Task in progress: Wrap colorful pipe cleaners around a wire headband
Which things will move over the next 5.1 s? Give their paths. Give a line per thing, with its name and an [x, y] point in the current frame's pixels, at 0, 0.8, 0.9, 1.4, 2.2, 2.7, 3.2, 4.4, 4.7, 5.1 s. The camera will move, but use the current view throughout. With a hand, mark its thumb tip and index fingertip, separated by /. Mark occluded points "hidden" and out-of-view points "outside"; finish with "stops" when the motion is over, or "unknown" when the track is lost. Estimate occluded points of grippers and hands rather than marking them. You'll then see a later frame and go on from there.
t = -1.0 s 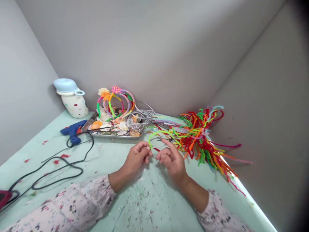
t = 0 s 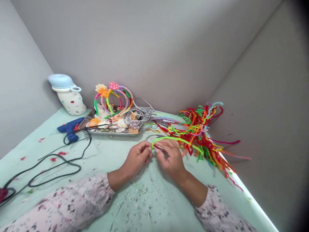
neon green pipe cleaner: [178, 139] [176, 142] [178, 142] [173, 141] [176, 146] [176, 157] [171, 167] [169, 178] stops
right hand: [158, 149]/[154, 145] [158, 147]/[157, 149] [158, 148]/[157, 150] [156, 150]/[154, 149] [157, 150]/[154, 148] [157, 150]/[154, 150] [156, 150]/[154, 150] [157, 153]/[153, 154] [156, 153]/[153, 155] [157, 152]/[153, 150]

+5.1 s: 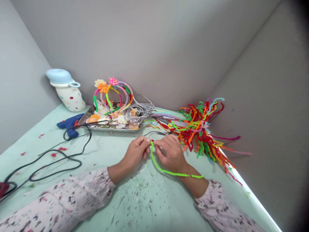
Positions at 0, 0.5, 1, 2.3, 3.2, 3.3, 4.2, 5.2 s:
neon green pipe cleaner: [170, 173] [170, 173] [170, 173] [170, 173] [170, 173] [170, 173] [179, 181] [154, 145]

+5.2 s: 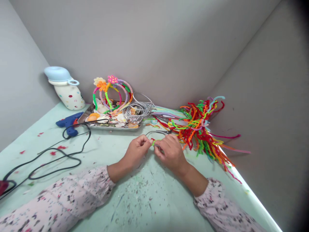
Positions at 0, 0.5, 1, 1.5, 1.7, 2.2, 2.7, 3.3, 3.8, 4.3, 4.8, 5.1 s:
neon green pipe cleaner: [154, 144] [155, 144] [155, 141] [156, 141] [155, 141] [155, 140] [171, 128] [172, 128] [178, 142] [180, 131] [180, 135] [181, 135]
left hand: [153, 140]/[148, 148] [154, 140]/[148, 150] [153, 139]/[150, 152] [153, 139]/[150, 151] [153, 139]/[150, 150] [152, 139]/[151, 149] [154, 139]/[151, 147] [154, 142]/[152, 148] stops
right hand: [156, 145]/[155, 146] [157, 146]/[155, 145] [159, 146]/[157, 144] [159, 146]/[157, 146] [158, 145]/[157, 145] [157, 146]/[156, 145] [154, 146]/[155, 137] [155, 146]/[156, 136] [166, 136]/[166, 123] [160, 141]/[156, 140] [160, 141]/[157, 144] [159, 142]/[157, 144]

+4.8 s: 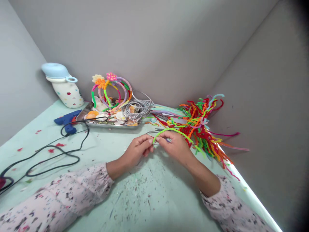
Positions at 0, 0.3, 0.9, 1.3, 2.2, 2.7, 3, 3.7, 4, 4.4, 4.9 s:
neon green pipe cleaner: [179, 132] [179, 132] [180, 133] [180, 135] [182, 141] [182, 143] [181, 153] [177, 162] [176, 169] [173, 172] [171, 172]
left hand: [154, 140]/[155, 145] [154, 141]/[153, 146] [154, 141]/[152, 146] [154, 140]/[152, 145] [154, 139]/[151, 145] [153, 138]/[150, 145] [153, 138]/[149, 145] stops
right hand: [159, 138]/[156, 142] [158, 139]/[155, 142] [156, 142]/[155, 143] [157, 139]/[154, 142] [156, 143]/[154, 141] [156, 143]/[154, 143] [156, 143]/[153, 144] [156, 143]/[153, 144] [157, 144]/[152, 144] stops

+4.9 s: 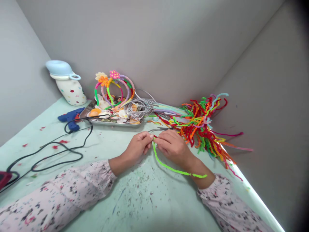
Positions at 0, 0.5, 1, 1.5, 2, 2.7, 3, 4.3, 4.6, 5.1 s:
neon green pipe cleaner: [174, 170] [172, 170] [171, 168] [172, 165] [172, 164] [172, 163] [169, 156] [186, 147] [187, 151] [188, 156]
gray wire headband: [154, 130] [155, 130] [156, 130] [157, 130] [156, 130] [156, 130] [160, 134] [176, 132] [176, 135] [177, 137]
left hand: [155, 136]/[150, 143] [155, 135]/[150, 144] [157, 136]/[152, 141] [156, 135]/[152, 142] [154, 135]/[150, 141] [154, 135]/[152, 141] [149, 130]/[147, 136] [156, 135]/[155, 142] [156, 136]/[154, 142] [157, 138]/[154, 143]
right hand: [159, 144]/[155, 145] [159, 143]/[155, 143] [160, 141]/[159, 141] [160, 141]/[159, 141] [160, 141]/[160, 141] [162, 140]/[160, 138] [170, 134]/[173, 128] [159, 139]/[157, 138] stops

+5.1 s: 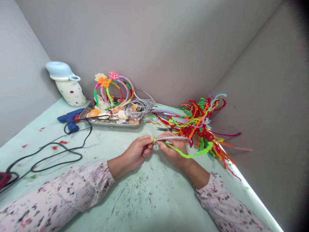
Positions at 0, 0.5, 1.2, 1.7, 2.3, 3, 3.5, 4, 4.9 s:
neon green pipe cleaner: [186, 156] [175, 158] [184, 149] [181, 129] [176, 131] [161, 130] [165, 110] [170, 117] [170, 116]
gray wire headband: [176, 137] [176, 139] [175, 138] [171, 127] [178, 141] [191, 160] [169, 128] [167, 125] [164, 131]
left hand: [156, 138]/[153, 143] [155, 139]/[152, 143] [154, 140]/[152, 142] [157, 140]/[156, 145] [163, 149]/[161, 153] [166, 159]/[163, 164] [155, 137]/[155, 141] [156, 138]/[156, 137] [153, 136]/[151, 138]
right hand: [159, 141]/[155, 141] [160, 142]/[155, 141] [160, 140]/[159, 135] [162, 134]/[162, 134] [161, 132]/[160, 135] [162, 133]/[158, 134] [166, 135]/[162, 130] [166, 131]/[164, 133] [165, 134]/[165, 128]

